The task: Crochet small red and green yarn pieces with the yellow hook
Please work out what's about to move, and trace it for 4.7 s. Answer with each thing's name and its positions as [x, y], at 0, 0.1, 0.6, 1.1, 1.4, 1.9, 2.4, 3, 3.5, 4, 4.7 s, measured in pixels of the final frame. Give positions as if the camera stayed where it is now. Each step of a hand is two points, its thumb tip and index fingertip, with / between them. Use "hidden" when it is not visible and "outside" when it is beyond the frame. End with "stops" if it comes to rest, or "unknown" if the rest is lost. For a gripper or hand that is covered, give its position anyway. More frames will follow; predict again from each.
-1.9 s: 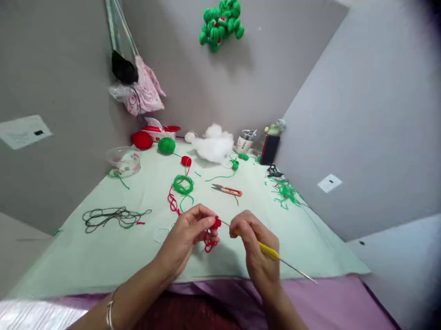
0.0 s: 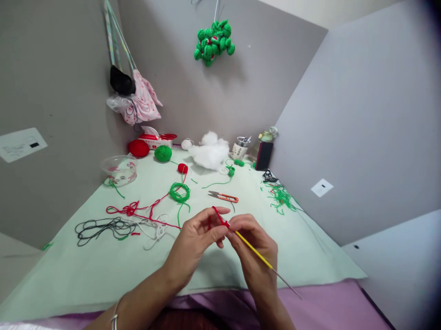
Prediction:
yellow crochet hook: [255, 251] [254, 250] [256, 237] [254, 242] [255, 236] [257, 247] [277, 256] [225, 206] [227, 201] [260, 199] [283, 197]
small red crochet piece: [227, 225] [226, 225] [227, 228] [222, 230] [220, 231] [228, 249] [274, 288] [227, 228] [231, 222] [263, 214] [283, 214]
long red yarn strand: [132, 210] [133, 209] [142, 209] [140, 210] [138, 210] [135, 211] [124, 238] [124, 248] [124, 248] [124, 248] [150, 231]
white yarn strand: [156, 233] [156, 233] [156, 233] [156, 233] [156, 233] [156, 233] [156, 233] [164, 205] [169, 183] [172, 187] [175, 190]
short red yarn scrap: [136, 234] [136, 234] [136, 234] [136, 234] [136, 234] [136, 234] [146, 223] [158, 209] [205, 211] [247, 195] [261, 192]
left hand: [231, 223]/[231, 211] [230, 222]/[229, 211] [231, 227]/[230, 212] [228, 225]/[224, 208] [229, 229]/[224, 212] [227, 255]/[228, 235] [131, 216]/[130, 212] [181, 187]/[177, 193] [160, 147]/[157, 148] unknown
right hand: [226, 229]/[229, 232] [226, 229]/[227, 231] [230, 227]/[234, 228] [227, 231]/[227, 232] [232, 226]/[227, 227] [231, 241]/[230, 244] [277, 276]/[276, 274] [209, 212]/[204, 211] [211, 211]/[217, 215] [247, 196]/[252, 202] [269, 192]/[272, 199]

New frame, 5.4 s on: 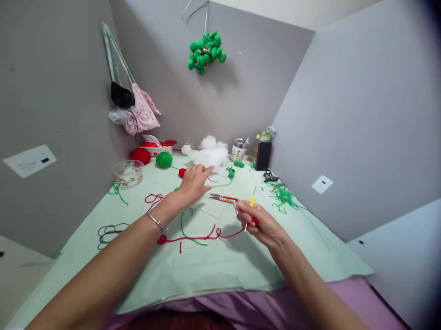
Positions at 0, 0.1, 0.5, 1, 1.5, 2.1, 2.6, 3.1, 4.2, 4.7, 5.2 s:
yellow crochet hook: [252, 203] [253, 203] [252, 217] [252, 224] [260, 266] [262, 234] [253, 276] [261, 245] [269, 246] [262, 248] [256, 278]
small red crochet piece: [254, 221] [253, 222] [245, 243] [233, 237] [229, 247] [232, 238] [231, 240] [231, 242] [222, 242] [226, 242] [224, 248]
white yarn strand: [205, 214] [180, 196] [181, 202] [182, 203] [182, 203] [182, 203] [184, 203] [184, 204] stops
left hand: [222, 184]/[221, 176] [227, 191]/[226, 175] [220, 195]/[226, 216] [219, 212]/[219, 206] [235, 231]/[230, 211] [232, 233]/[227, 209] [241, 241]/[231, 213] [236, 242]/[233, 215] [222, 239]/[225, 218] [227, 241]/[228, 221] [227, 235]/[228, 218]
right hand: [236, 202]/[240, 210] [236, 201]/[239, 210] [230, 216]/[230, 225] [232, 223]/[225, 228] [233, 235]/[226, 229] [237, 230]/[231, 228] [234, 241]/[225, 234] [236, 237]/[234, 236] [246, 239]/[237, 240] [239, 240]/[229, 237] [232, 248]/[224, 236]

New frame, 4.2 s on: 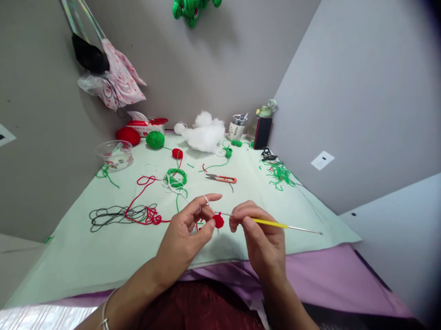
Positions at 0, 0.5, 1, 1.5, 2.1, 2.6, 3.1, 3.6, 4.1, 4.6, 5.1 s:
yellow crochet hook: [269, 223] [262, 225] [254, 255] [263, 223] [265, 218] [260, 208] [272, 213] [268, 273] [280, 235] [272, 260] [264, 210]
small red crochet piece: [218, 221] [222, 221] [221, 227] [227, 222] [218, 223] [224, 224] [220, 223] [220, 221] [222, 221] [224, 223] [229, 224]
left hand: [219, 218]/[221, 197] [224, 219]/[225, 200] [224, 214]/[225, 197] [229, 217]/[224, 196] [226, 212]/[223, 196] [230, 223]/[226, 198] [226, 221]/[226, 200] [227, 218]/[221, 198] [227, 219]/[221, 200] [229, 222]/[221, 201] [231, 229]/[227, 203]
right hand: [244, 217]/[234, 218] [236, 218]/[226, 216] [229, 226]/[220, 215] [237, 214]/[228, 213] [240, 214]/[231, 214] [245, 207]/[237, 209] [253, 213]/[240, 216] [234, 239]/[225, 230] [250, 227]/[241, 224] [239, 234]/[231, 229] [252, 211]/[244, 215]

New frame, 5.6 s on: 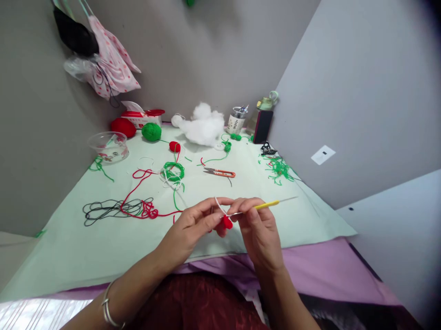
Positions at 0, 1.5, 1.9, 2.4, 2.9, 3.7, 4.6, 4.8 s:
yellow crochet hook: [264, 205] [259, 220] [265, 218] [266, 228] [262, 230] [243, 246] [264, 240] [264, 240]
small red crochet piece: [227, 223] [224, 223] [228, 218] [225, 218] [222, 214] [221, 211] [224, 203] [224, 205]
left hand: [223, 211]/[233, 201] [218, 208]/[217, 201] [218, 210]/[218, 204] [222, 212]/[221, 201] [225, 213]/[221, 199] [221, 209]/[216, 192] stops
right hand: [251, 207]/[242, 212] [226, 216]/[224, 224] [230, 213]/[229, 218] [230, 215]/[228, 216] [227, 213]/[225, 214] [225, 222]/[216, 214] [235, 218]/[225, 215] [234, 220]/[223, 216]

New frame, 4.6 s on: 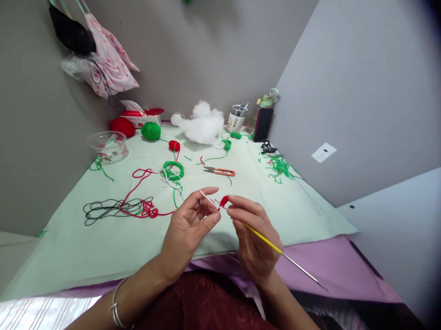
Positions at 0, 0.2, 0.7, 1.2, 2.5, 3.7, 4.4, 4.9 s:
yellow crochet hook: [264, 239] [264, 239] [263, 239] [259, 240] [259, 234] [265, 205] [271, 264] [273, 217]
small red crochet piece: [224, 202] [224, 204] [219, 212] [219, 214] [220, 221] [220, 224] [218, 220] [221, 223]
left hand: [222, 211]/[217, 189] [221, 210]/[217, 189] [216, 206]/[212, 189] [216, 210]/[218, 195] [225, 213]/[222, 192] [222, 218]/[228, 203] [224, 216]/[223, 198] [222, 214]/[225, 199]
right hand: [235, 217]/[224, 214] [234, 219]/[223, 215] [233, 219]/[221, 216] [232, 219]/[220, 214] [228, 221]/[220, 214] [250, 207]/[238, 212] [232, 236]/[220, 226] [250, 216]/[238, 219]

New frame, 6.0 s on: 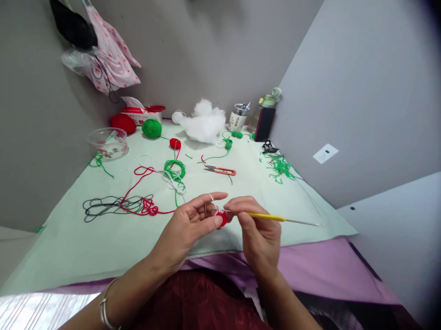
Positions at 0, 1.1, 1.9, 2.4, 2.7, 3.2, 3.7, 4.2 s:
yellow crochet hook: [267, 217] [264, 202] [278, 245] [280, 241] [276, 243] [259, 255] [269, 222] [275, 217]
small red crochet piece: [223, 219] [221, 217] [218, 218] [219, 220] [219, 218] [219, 217] [223, 220] [214, 210]
right hand: [242, 210]/[232, 210] [248, 201]/[238, 205] [243, 226]/[231, 222] [245, 226]/[234, 222] [241, 225]/[228, 221] [230, 227]/[221, 218] [242, 213]/[231, 214] [242, 211]/[232, 208]

